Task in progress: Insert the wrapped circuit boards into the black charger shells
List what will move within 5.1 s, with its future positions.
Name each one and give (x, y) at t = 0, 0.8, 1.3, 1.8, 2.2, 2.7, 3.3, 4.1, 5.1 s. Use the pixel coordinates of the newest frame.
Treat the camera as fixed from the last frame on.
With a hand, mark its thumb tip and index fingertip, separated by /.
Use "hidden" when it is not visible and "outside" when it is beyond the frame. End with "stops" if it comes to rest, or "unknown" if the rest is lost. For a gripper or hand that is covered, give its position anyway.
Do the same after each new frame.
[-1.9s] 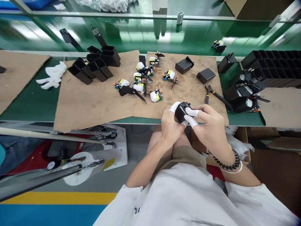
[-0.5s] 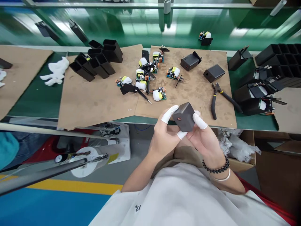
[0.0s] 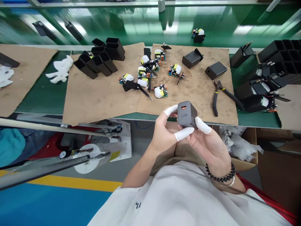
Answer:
black charger shell with board inside: (187, 114) (176, 118) (200, 20) (176, 25) stops
black charger shell: (86, 69) (86, 69) (86, 69) (86, 69) (86, 69) (95, 85) (166, 125) (173, 141) (167, 151)
white-wrapped circuit board with plug cap: (198, 35) (198, 35) (198, 35) (158, 29) (149, 13) (188, 100) (195, 102) (191, 153) (184, 152)
left hand: (193, 127)/(182, 108) (165, 105)/(179, 114) (148, 103)/(146, 98) (131, 99)/(129, 97) (89, 75)/(56, 55) (113, 92)/(85, 73) (176, 138)/(161, 114) (188, 156)/(180, 128) (183, 165)/(177, 137)
right hand: (193, 115)/(183, 118) (198, 119)/(196, 99) (201, 34)/(206, 37) (158, 35)/(164, 25) (150, 4)/outside (203, 94)/(199, 86) (194, 116)/(190, 96) (191, 165)/(198, 146) (182, 169)/(190, 141)

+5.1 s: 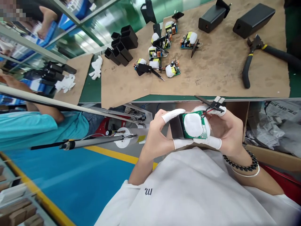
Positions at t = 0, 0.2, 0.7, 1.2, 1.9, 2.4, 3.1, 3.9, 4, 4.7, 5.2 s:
black charger shell: (177, 127) (178, 127) (179, 127) (187, 125) (210, 68) (213, 65) (210, 81) (207, 89) (207, 89) (204, 89) (204, 90)
white-wrapped circuit board with plug cap: (194, 125) (194, 126) (195, 129) (264, 109) (257, 100) (264, 85) (241, 80) (230, 89) (230, 89) (225, 89) (223, 91)
left hand: (194, 141)/(187, 111) (196, 144)/(190, 112) (195, 148)/(191, 112) (197, 148)/(190, 110) (209, 73)/(201, 66) (210, 84)/(210, 50) (207, 94)/(224, 63) (211, 99)/(229, 70) (210, 99)/(229, 70) (201, 98)/(222, 71) (200, 97)/(227, 70)
right hand: (192, 143)/(200, 112) (192, 144)/(200, 114) (192, 146)/(203, 114) (269, 146)/(268, 98) (250, 107)/(259, 94) (247, 97)/(282, 76) (226, 100)/(279, 53) (221, 106)/(256, 65) (220, 106)/(255, 66) (218, 105)/(247, 66) (217, 105)/(243, 68)

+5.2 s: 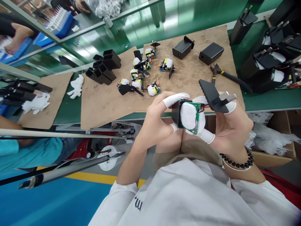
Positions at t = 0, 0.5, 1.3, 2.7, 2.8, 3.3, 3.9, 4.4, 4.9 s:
black charger shell: (177, 113) (178, 113) (182, 113) (182, 99) (179, 97) (181, 99) (179, 101) stops
white-wrapped circuit board with plug cap: (190, 116) (190, 116) (187, 112) (181, 96) (179, 94) (180, 96) (178, 98) (178, 98) hidden
left hand: (176, 118)/(190, 98) (178, 118)/(191, 100) (188, 130)/(187, 104) (177, 109)/(172, 95) (171, 111)/(165, 100) (163, 112)/(161, 106) (183, 109)/(171, 93) (183, 108)/(171, 91) (178, 108)/(173, 92)
right hand: (189, 125)/(196, 103) (190, 123)/(195, 104) (193, 120)/(194, 87) (178, 105)/(179, 96) (180, 106)/(179, 96) (180, 104)/(178, 98) (183, 106)/(179, 96) (181, 106)/(177, 100) (177, 106)/(174, 98)

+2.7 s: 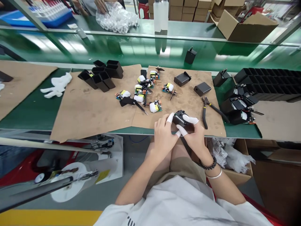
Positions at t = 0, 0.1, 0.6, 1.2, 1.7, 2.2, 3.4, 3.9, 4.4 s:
black charger shell: (182, 121) (181, 118) (184, 119) (184, 127) (180, 125) (179, 129) (182, 123) (184, 137) (171, 139)
left hand: (175, 128)/(172, 115) (169, 129)/(166, 119) (162, 129)/(161, 123) (180, 129)/(172, 113) (180, 128)/(173, 112) (176, 127)/(175, 113) (172, 131)/(168, 118) (188, 138)/(176, 121) (172, 129)/(173, 126)
right hand: (178, 126)/(180, 118) (180, 126)/(182, 119) (180, 124)/(178, 119) (184, 128)/(182, 119) (182, 127)/(179, 121) (178, 126)/(176, 119) (178, 126)/(178, 121) (189, 127)/(174, 128) (185, 130)/(184, 132)

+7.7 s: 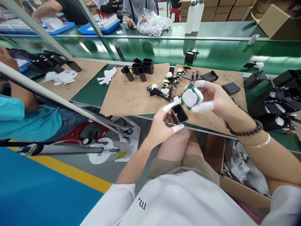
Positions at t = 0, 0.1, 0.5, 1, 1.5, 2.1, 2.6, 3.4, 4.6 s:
black charger shell: (179, 114) (181, 117) (191, 127) (196, 130) (199, 128) (199, 129) (199, 128) (198, 128) (174, 115)
white-wrapped circuit board with plug cap: (192, 97) (194, 111) (211, 131) (218, 134) (220, 132) (217, 131) (215, 133) (212, 133) (177, 111)
left hand: (182, 125)/(178, 103) (185, 128)/(182, 105) (195, 136)/(199, 112) (199, 136)/(208, 113) (200, 135)/(211, 113) (199, 134)/(215, 114) (201, 135)/(213, 115) (206, 137)/(212, 116) (184, 126)/(176, 108)
right hand: (186, 108)/(186, 91) (192, 125)/(193, 99) (206, 140)/(214, 122) (210, 145)/(228, 121) (213, 145)/(224, 120) (211, 146)/(222, 120) (211, 139)/(220, 124) (207, 141)/(215, 124) (187, 89)/(182, 86)

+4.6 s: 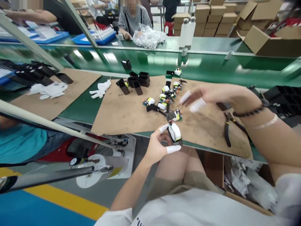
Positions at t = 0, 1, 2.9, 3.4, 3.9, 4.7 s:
black charger shell: (173, 136) (187, 149) (206, 175) (204, 174) (204, 172) (207, 150)
white-wrapped circuit board with plug cap: (175, 131) (192, 147) hidden hidden (214, 178) (213, 149)
left hand: (184, 150)/(174, 127) (194, 163)/(190, 137) (206, 182)/(221, 161) (206, 181)/(220, 162) (208, 182)/(215, 162) (212, 163)/(207, 137)
right hand: (185, 108)/(180, 104) (199, 172)/(202, 146) unknown

